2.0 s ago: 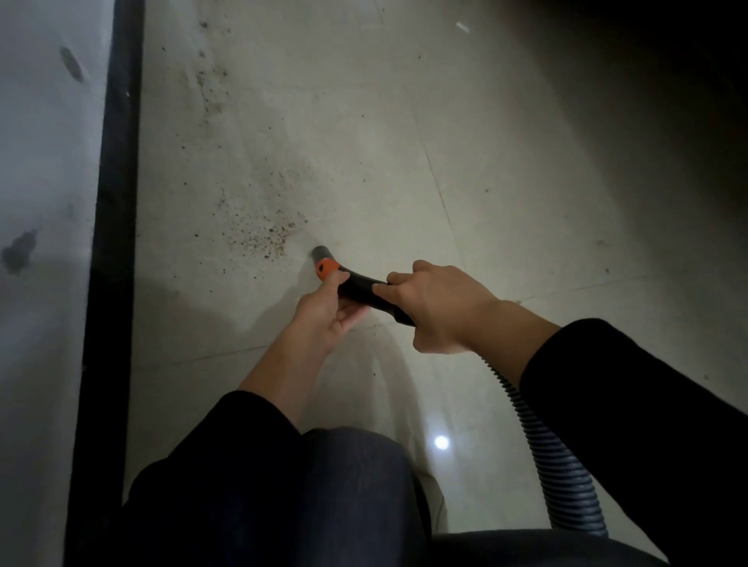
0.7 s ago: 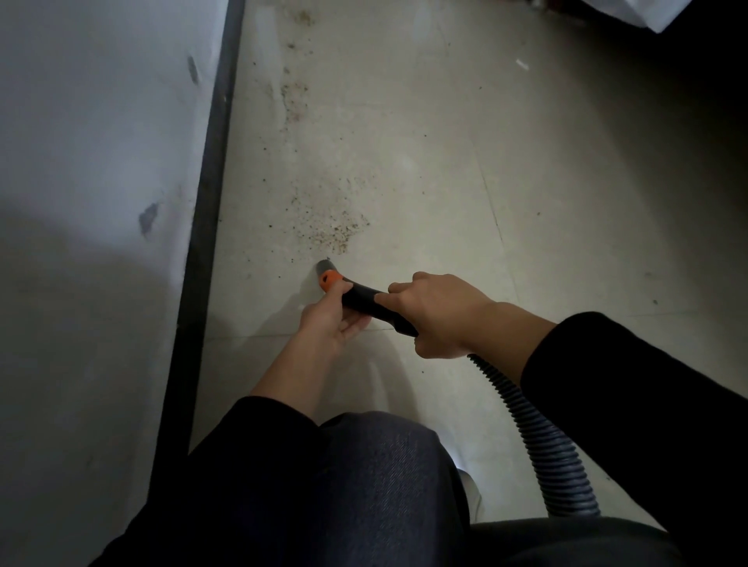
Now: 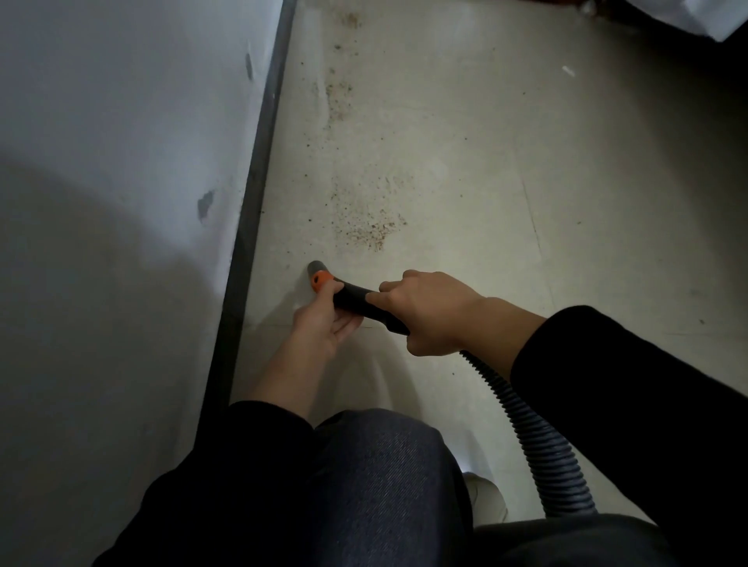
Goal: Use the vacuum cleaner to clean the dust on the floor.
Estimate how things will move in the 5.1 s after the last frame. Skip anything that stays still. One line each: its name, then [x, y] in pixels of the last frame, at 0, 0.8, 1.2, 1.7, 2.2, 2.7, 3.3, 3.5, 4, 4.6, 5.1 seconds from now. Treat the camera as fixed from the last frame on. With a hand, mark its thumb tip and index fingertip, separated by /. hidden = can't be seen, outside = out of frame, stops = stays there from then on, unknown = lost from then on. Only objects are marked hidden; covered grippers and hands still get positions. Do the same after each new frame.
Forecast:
black vacuum hose handle with orange and gray nozzle: [358, 299] [313, 302] [297, 294] [322, 289] [354, 287] [386, 289] [422, 282] [430, 276] [451, 258] [491, 240] [484, 231]
left hand: [345, 284]/[350, 296] [300, 286]/[304, 297] [283, 278]/[288, 291] [309, 277]/[317, 285] [341, 274]/[345, 283] [372, 276]/[375, 285] [409, 269]/[411, 280] [416, 263]/[417, 274] [437, 246]/[437, 258] [477, 231]/[477, 240] [466, 224]/[470, 232]
right hand: [400, 319]/[378, 305] [351, 321]/[329, 303] [335, 314]/[312, 294] [356, 313]/[339, 293] [391, 313]/[373, 292] [429, 315]/[406, 293] [469, 308]/[446, 288] [475, 303]/[454, 283] [495, 284]/[472, 264] [537, 263]/[515, 248] [532, 249]/[508, 234]

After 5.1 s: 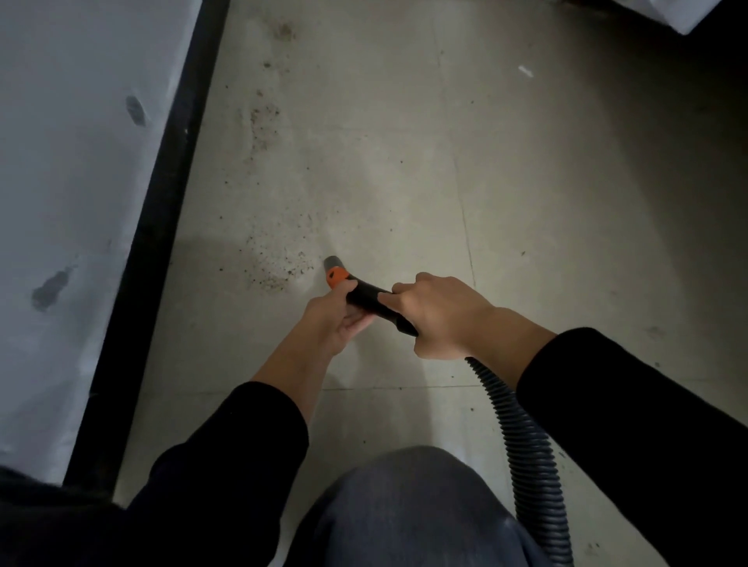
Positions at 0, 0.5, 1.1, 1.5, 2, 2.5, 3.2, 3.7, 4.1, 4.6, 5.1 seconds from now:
black vacuum hose handle with orange and gray nozzle: [370, 298] [330, 308] [284, 313] [248, 318] [214, 321] [242, 307] [311, 302] [340, 292] [343, 284] [313, 287] [285, 283]
left hand: [359, 286]/[363, 296] [321, 298]/[327, 308] [275, 304]/[283, 313] [239, 308]/[249, 318] [202, 310]/[216, 318] [232, 296]/[242, 303] [300, 291]/[312, 300] [329, 280]/[339, 290] [334, 269]/[344, 281] [303, 272]/[318, 285] [276, 269]/[292, 282]
right hand: [414, 325]/[391, 305] [381, 329]/[344, 307] [332, 329]/[293, 307] [294, 332]/[252, 310] [255, 338]/[220, 317] [284, 328]/[244, 298] [351, 327]/[312, 295] [379, 320]/[347, 291] [380, 314]/[357, 291] [348, 318]/[322, 291] [319, 312]/[293, 286]

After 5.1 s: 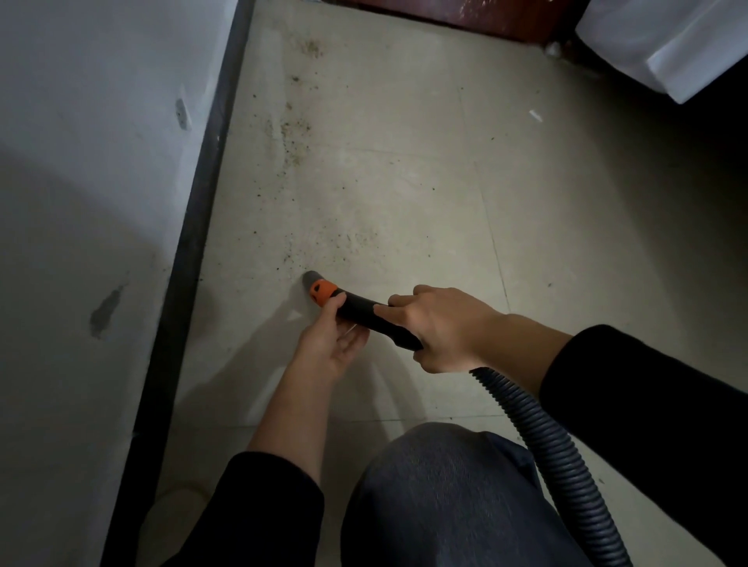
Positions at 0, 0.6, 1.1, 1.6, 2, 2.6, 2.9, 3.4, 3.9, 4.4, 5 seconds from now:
black vacuum hose handle with orange and gray nozzle: [363, 312] [312, 312] [287, 318] [258, 312] [261, 308] [313, 302] [334, 305] [371, 308] [402, 320] [445, 320] [480, 312]
left hand: [349, 296]/[359, 309] [297, 298]/[309, 308] [271, 303]/[285, 310] [239, 297]/[254, 303] [242, 291]/[255, 300] [299, 287]/[310, 294] [319, 289]/[331, 296] [356, 294]/[365, 300] [386, 303]/[394, 311] [431, 303]/[434, 312] [468, 294]/[468, 307]
right hand: [412, 345]/[380, 317] [363, 341]/[324, 310] [337, 344]/[291, 311] [304, 336]/[262, 303] [305, 335]/[264, 296] [357, 332]/[321, 300] [377, 337]/[343, 306] [418, 342]/[381, 306] [451, 356]/[415, 320] [491, 361]/[462, 325] [520, 353]/[498, 325]

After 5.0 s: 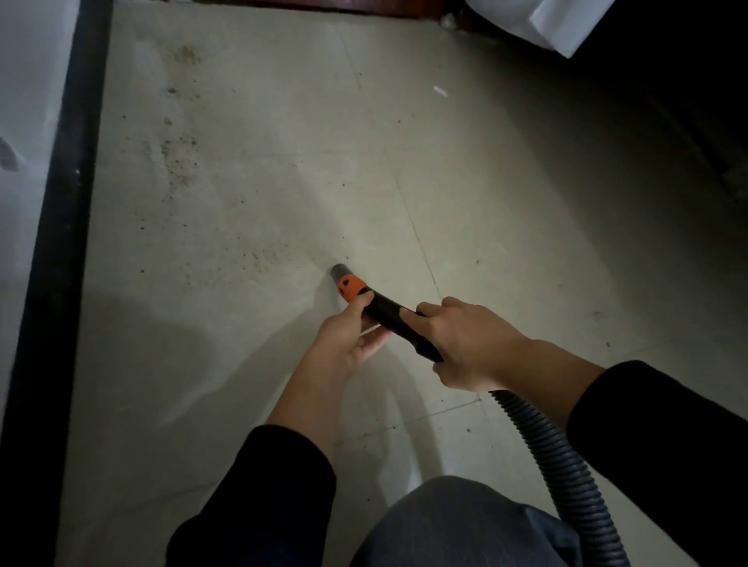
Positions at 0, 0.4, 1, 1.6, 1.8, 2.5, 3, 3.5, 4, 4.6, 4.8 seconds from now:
black vacuum hose handle with orange and gray nozzle: [390, 313] [386, 292] [379, 287] [335, 307] [315, 310] [242, 320] [195, 319] [149, 332] [162, 320] [236, 301] [258, 298]
left hand: [377, 296]/[381, 309] [377, 277]/[381, 291] [370, 273]/[372, 283] [322, 291]/[330, 301] [301, 292]/[313, 302] [225, 302]/[236, 313] [174, 301]/[188, 315] [128, 311]/[139, 325] [143, 303]/[155, 315] [219, 280]/[230, 291] [244, 279]/[249, 290]
right hand: [434, 351]/[408, 324] [423, 328]/[399, 300] [411, 317]/[389, 292] [374, 337]/[337, 311] [356, 338]/[314, 310] [284, 344]/[237, 316] [235, 342]/[189, 316] [190, 351]/[133, 322] [202, 339]/[154, 313] [270, 329]/[237, 301] [293, 326]/[261, 300]

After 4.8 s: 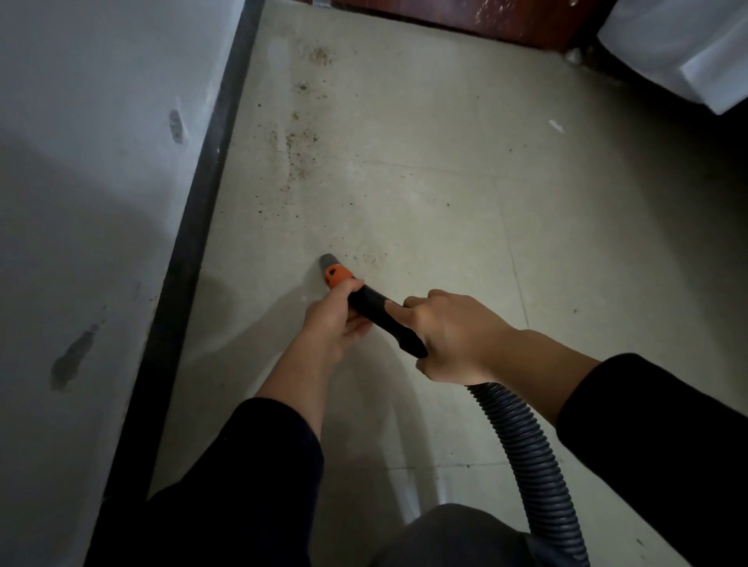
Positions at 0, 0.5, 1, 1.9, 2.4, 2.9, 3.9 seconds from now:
black vacuum hose handle with orange and gray nozzle: [378, 307] [426, 305] [430, 284] [373, 257] [345, 250] [315, 247] [258, 247]
left hand: [363, 285]/[364, 295] [416, 282]/[414, 294] [422, 269]/[420, 280] [362, 245]/[369, 261] [332, 239]/[344, 251] [302, 238]/[314, 251] [247, 243]/[260, 251]
right hand: [415, 345]/[386, 311] [468, 343]/[444, 315] [480, 314]/[445, 290] [421, 274]/[382, 245] [398, 264]/[351, 232] [371, 255]/[321, 229] [312, 247]/[258, 222]

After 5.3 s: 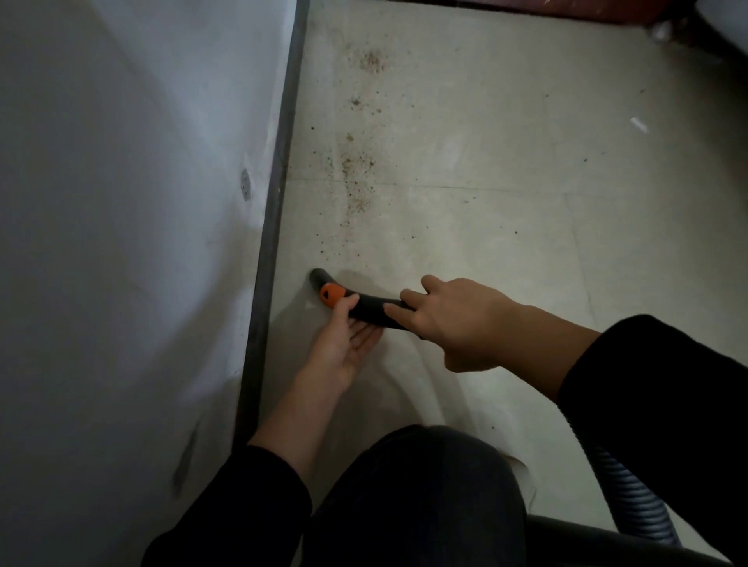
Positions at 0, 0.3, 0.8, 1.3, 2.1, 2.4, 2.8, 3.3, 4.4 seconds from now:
black vacuum hose handle with orange and gray nozzle: [375, 310] [400, 309] [436, 316] [465, 309] [468, 266] [474, 260] [429, 275] [386, 282] [392, 257]
left hand: [360, 297]/[372, 305] [386, 295]/[397, 303] [421, 297]/[432, 308] [444, 291]/[452, 302] [453, 246]/[453, 261] [466, 240]/[464, 256] [412, 258]/[418, 271] [370, 266]/[376, 277] [377, 239]/[382, 255]
right hand: [436, 334]/[384, 292] [464, 335]/[413, 295] [506, 343]/[453, 303] [518, 332]/[479, 291] [515, 289]/[488, 251] [521, 286]/[496, 249] [474, 294]/[444, 259] [431, 295]/[398, 264] [434, 272]/[405, 238]

